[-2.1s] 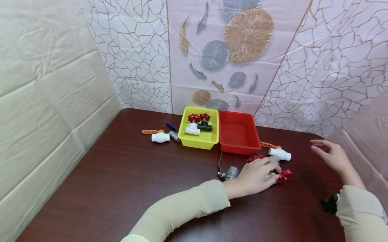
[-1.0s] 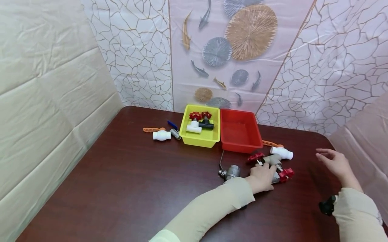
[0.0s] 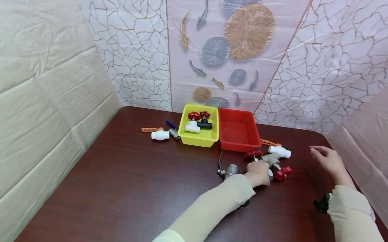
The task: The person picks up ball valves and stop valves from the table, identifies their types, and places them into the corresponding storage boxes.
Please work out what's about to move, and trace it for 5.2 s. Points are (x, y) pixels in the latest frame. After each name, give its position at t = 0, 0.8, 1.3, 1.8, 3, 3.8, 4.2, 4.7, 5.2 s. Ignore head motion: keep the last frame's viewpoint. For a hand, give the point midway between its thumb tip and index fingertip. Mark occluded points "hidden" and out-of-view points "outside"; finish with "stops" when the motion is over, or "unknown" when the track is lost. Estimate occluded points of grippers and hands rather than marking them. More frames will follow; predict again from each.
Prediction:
silver metal stop valve with red handwheel: (258, 164) (260, 167) (256, 169) (239, 163) (198, 138) (198, 119) (200, 120) (197, 121) (195, 125)
left hand: (271, 177) (267, 180) (262, 183) (250, 175) (211, 148) (209, 130) (208, 129) (203, 131) (201, 134)
right hand: (311, 148) (300, 137) (277, 135) (251, 135) (221, 137) stops

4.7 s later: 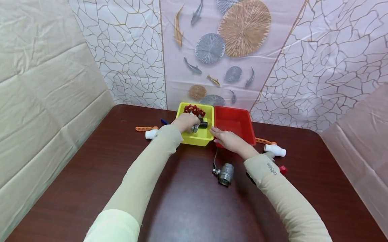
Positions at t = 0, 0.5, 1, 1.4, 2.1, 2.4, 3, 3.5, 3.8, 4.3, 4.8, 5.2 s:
silver metal stop valve with red handwheel: (192, 120) (190, 123) (189, 124) (189, 124) stops
left hand: (198, 129) (197, 133) (197, 134) (195, 134) (196, 135) (197, 135) (197, 131) (190, 125) (189, 126) (188, 125) (187, 121) (181, 119)

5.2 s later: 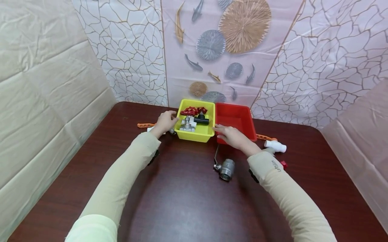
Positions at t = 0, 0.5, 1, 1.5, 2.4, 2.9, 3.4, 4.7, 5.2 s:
gray plastic stop valve with red knob: (272, 154) (272, 154) (272, 154) (272, 154) (272, 154) (267, 155) (266, 156) (264, 157) (270, 149)
left hand: (182, 115) (180, 118) (181, 122) stops
right hand: (218, 133) (229, 132) (246, 132) (265, 135) (270, 149) (266, 152) (267, 152) (263, 154) (268, 142)

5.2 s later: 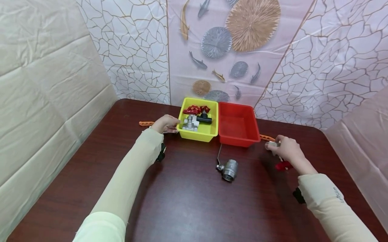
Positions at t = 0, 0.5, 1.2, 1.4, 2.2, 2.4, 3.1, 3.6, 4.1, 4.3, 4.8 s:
gray plastic stop valve with red knob: (277, 152) (268, 146) (241, 134) (232, 131) (216, 123) (214, 121) (206, 118) (205, 120) stops
right hand: (272, 144) (264, 137) (239, 126) (233, 124) (218, 115) (216, 113) (208, 110) (206, 113) stops

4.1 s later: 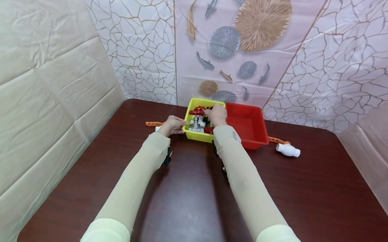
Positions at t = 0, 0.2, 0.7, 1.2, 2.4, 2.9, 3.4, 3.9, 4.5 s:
right hand: (211, 113) (211, 114) (210, 114) (211, 110) (211, 119) (212, 119) (213, 121) stops

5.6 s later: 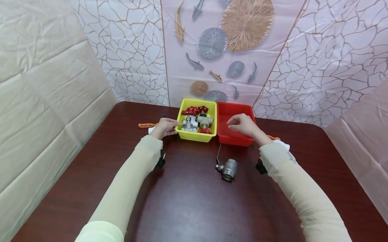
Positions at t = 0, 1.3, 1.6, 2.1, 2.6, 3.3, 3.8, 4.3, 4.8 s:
left hand: (183, 122) (182, 122) (182, 122) (182, 122) (182, 125) (177, 131) (169, 130) stops
right hand: (232, 125) (261, 131) stops

